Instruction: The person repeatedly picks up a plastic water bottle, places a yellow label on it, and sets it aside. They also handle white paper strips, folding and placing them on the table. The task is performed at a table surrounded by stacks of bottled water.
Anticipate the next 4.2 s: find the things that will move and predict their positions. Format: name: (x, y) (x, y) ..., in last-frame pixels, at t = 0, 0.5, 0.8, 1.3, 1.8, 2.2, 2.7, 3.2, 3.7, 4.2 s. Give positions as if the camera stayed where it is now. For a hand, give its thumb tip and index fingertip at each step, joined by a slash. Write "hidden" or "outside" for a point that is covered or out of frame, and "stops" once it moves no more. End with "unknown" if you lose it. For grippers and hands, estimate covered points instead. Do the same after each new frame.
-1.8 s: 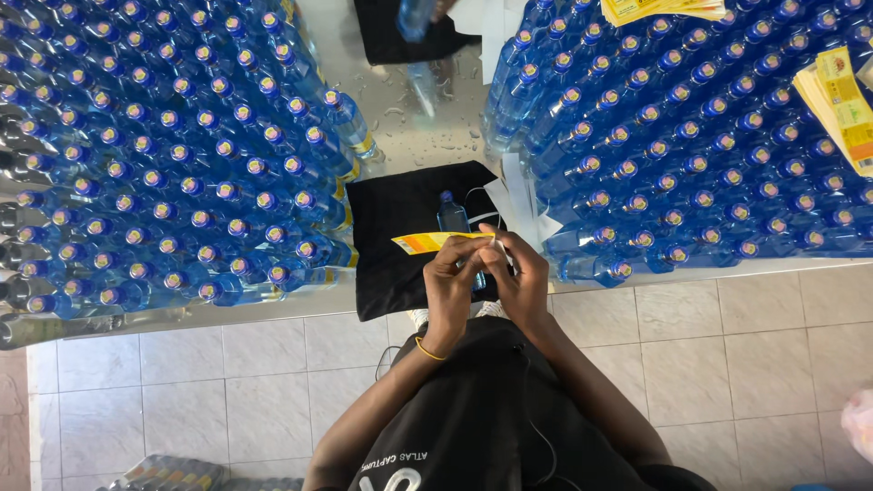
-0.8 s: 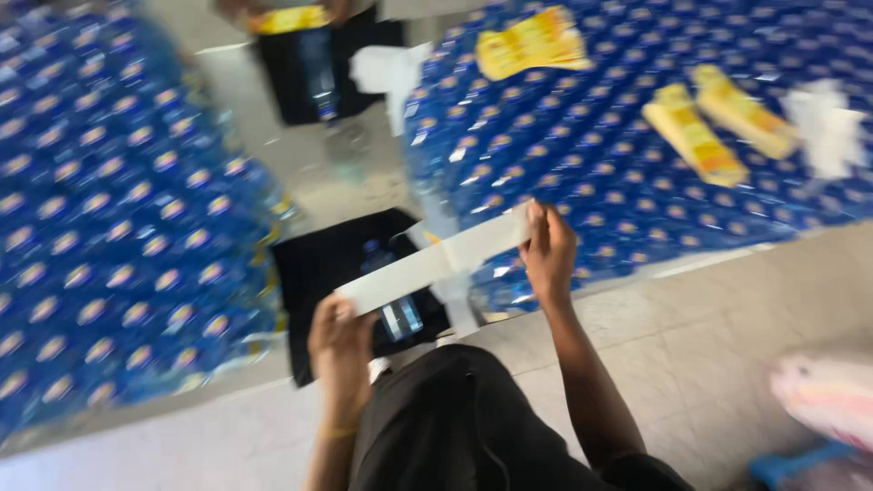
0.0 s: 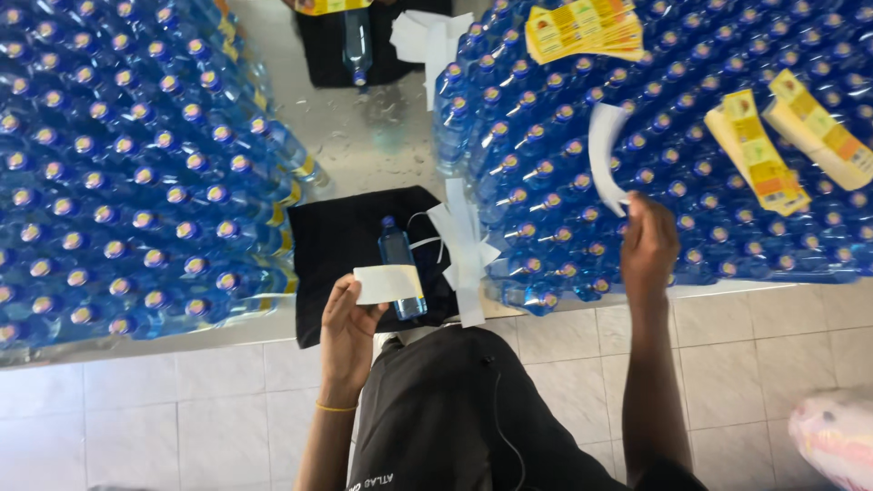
yellow label: (387, 284) (368, 290) (403, 299) (539, 356) (494, 378) (468, 397) (459, 420) (496, 475) outside (423, 394)
white backing strip: (604, 157) (457, 255) (472, 259) (425, 247) stops
left hand: (353, 293)/(359, 288) (351, 291)/(355, 288) (394, 299)/(398, 296) (525, 356)/(538, 346) (490, 366)/(489, 365) (452, 369)/(452, 370) (432, 413)/(432, 397) outside outside (393, 410)/(365, 388)
right hand: (633, 215)/(628, 206) (483, 265)/(478, 258) (492, 262)/(481, 254) (546, 343)/(577, 326) (528, 350)/(506, 341) (485, 411)/(482, 403) (522, 444)/(520, 433) (527, 447)/(478, 443) (487, 465)/(481, 440) (449, 401)/(451, 371)

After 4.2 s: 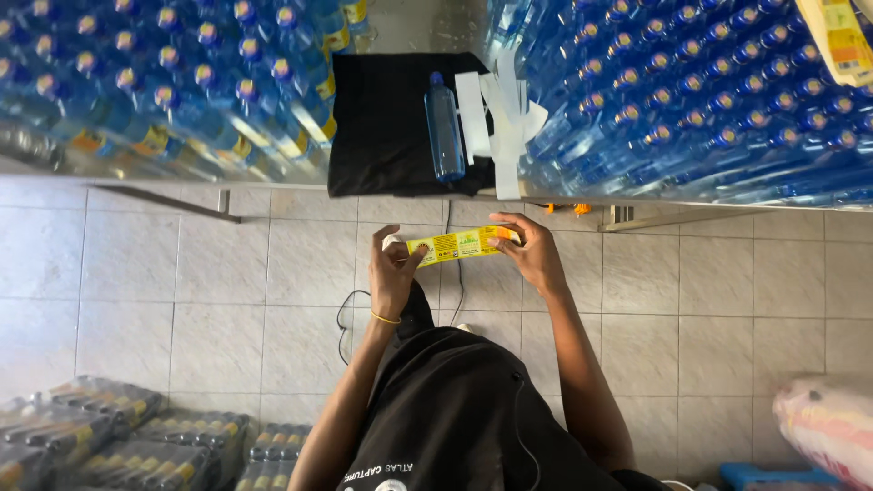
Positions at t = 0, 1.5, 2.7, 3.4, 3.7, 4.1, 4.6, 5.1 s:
blue plastic water bottle: (445, 130) (445, 130) (445, 130) (446, 121) (438, 116) (424, 82) (474, 72) (441, 38)
yellow label: (461, 244) (447, 172) (446, 173) (451, 168) (451, 161) (458, 165) (498, 143) (477, 93)
left hand: (428, 258)/(401, 235) (414, 167)/(397, 158) (417, 167)/(400, 157) (425, 159)/(407, 157) (420, 162)/(403, 161) (362, 88)/(387, 14) (503, 27)/(478, 2) outside
right hand: (489, 249)/(493, 223) (473, 160)/(478, 163) (472, 162)/(476, 165) (445, 172)/(498, 150) (455, 167)/(497, 140) (497, 164)/(501, 85) (524, 67)/(537, 31) (470, 106)/(501, 73)

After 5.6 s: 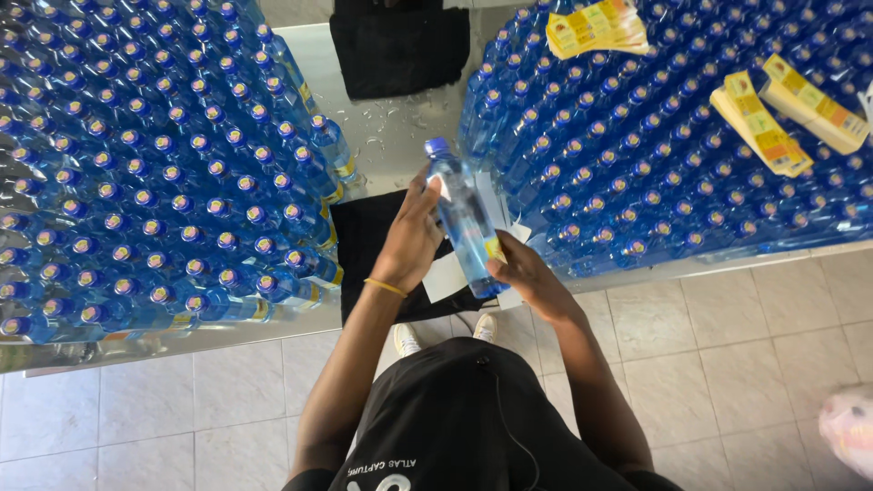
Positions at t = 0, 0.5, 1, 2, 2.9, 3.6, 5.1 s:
blue plastic water bottle: (467, 221) (475, 203) (485, 192) (370, 172) (339, 160) stops
yellow label: (491, 255) (476, 263) (484, 254) (377, 189) (350, 178) stops
bunch of white paper strips: (499, 211) (499, 211) (499, 211) (499, 211) (499, 211) (499, 211) (657, 212)
black cloth: (389, 255) (389, 255) (389, 255) (402, 258) (410, 254) (447, 248) (446, 258)
left hand: (436, 185)/(437, 168) (467, 256)/(458, 219) (506, 261)/(461, 211) (393, 289)/(373, 257) (404, 260)/(380, 237) (446, 254)/(414, 230) (517, 247)/(520, 204)
right hand: (494, 268)/(475, 239) (505, 265)/(483, 227) (510, 261)/(500, 213) (347, 194)/(361, 163) (410, 254)/(414, 233) (455, 256)/(452, 235) (643, 220)/(656, 219)

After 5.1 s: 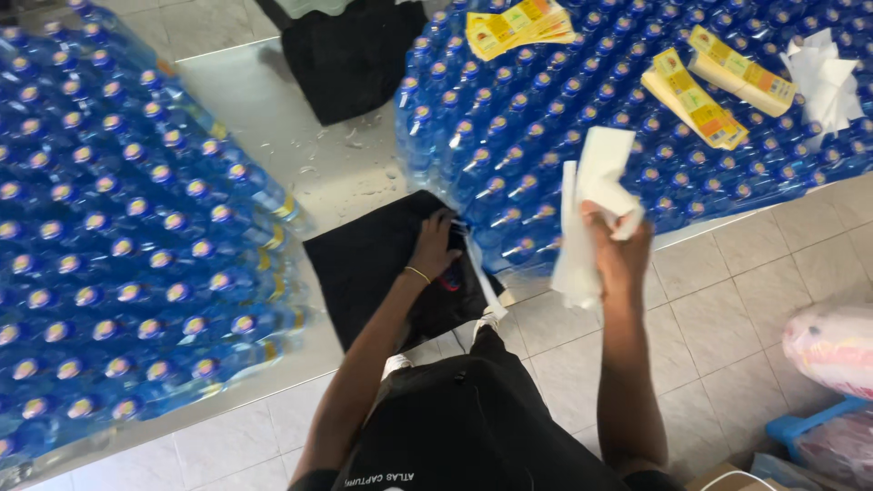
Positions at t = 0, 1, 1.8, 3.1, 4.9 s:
bunch of white paper strips: (595, 211) (824, 106) (859, 60) outside (777, 490)
pile of white paper strips: (823, 85) (836, 53) (843, 45) outside (780, 482)
few white paper strips: (483, 277) (472, 270) (408, 215) (514, 306) outside
blue bin lid: hidden hidden hidden (715, 460) outside
left hand: (468, 257)/(463, 212) (467, 235)/(467, 226) (393, 239)/(392, 241) (531, 331)/(535, 342) outside/(761, 482)
right hand: (583, 219)/(596, 214) (818, 88)/(842, 76) (862, 54)/outside outside outside

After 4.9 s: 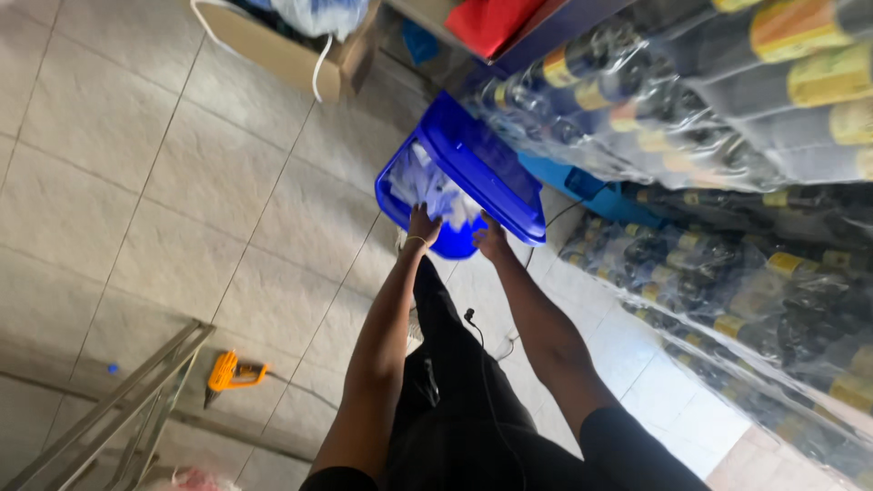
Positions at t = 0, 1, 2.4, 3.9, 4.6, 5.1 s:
blue bin lid: (484, 166) (485, 280) hidden hidden hidden hidden
left hand: (455, 213)/(432, 195) (241, 409)/(218, 402) outside outside outside outside
right hand: (474, 203)/(476, 212) (329, 279)/(333, 267) outside outside outside outside

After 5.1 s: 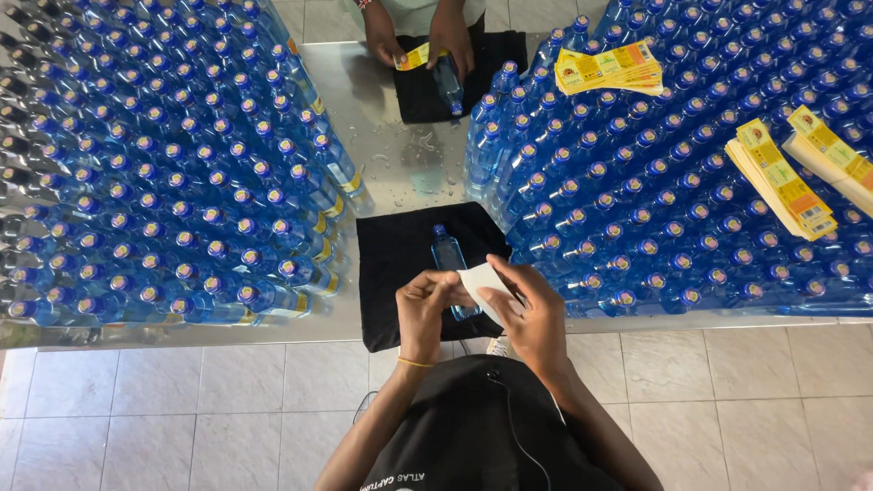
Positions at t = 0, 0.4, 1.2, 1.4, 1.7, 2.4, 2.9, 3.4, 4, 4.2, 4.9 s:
yellow label: (487, 286) (511, 262) (489, 274) (489, 272) (486, 287) (467, 274) (480, 299) (497, 278) (479, 307) (475, 307) (761, 327)
white backing strip: hidden hidden hidden hidden hidden hidden hidden hidden hidden (456, 293) (637, 147)
left hand: (454, 280)/(464, 284) (479, 309)/(467, 289) (473, 291)/(472, 285) (473, 287)/(473, 282) (476, 284)/(477, 283) (415, 263)/(416, 264) (465, 273)/(459, 260) (526, 319)/(502, 261) (463, 287)/(478, 286) (451, 275)/(470, 280) (627, 154)/(585, 116)
right hand: (484, 295)/(493, 264) (553, 252)/(573, 250) (485, 302)/(487, 266) (482, 302)/(478, 268) (482, 298)/(475, 271) (525, 317)/(516, 319) (504, 275)/(500, 270) (509, 280)/(505, 273) (481, 294)/(471, 285) (489, 296)/(482, 287) (781, 357)/(783, 352)

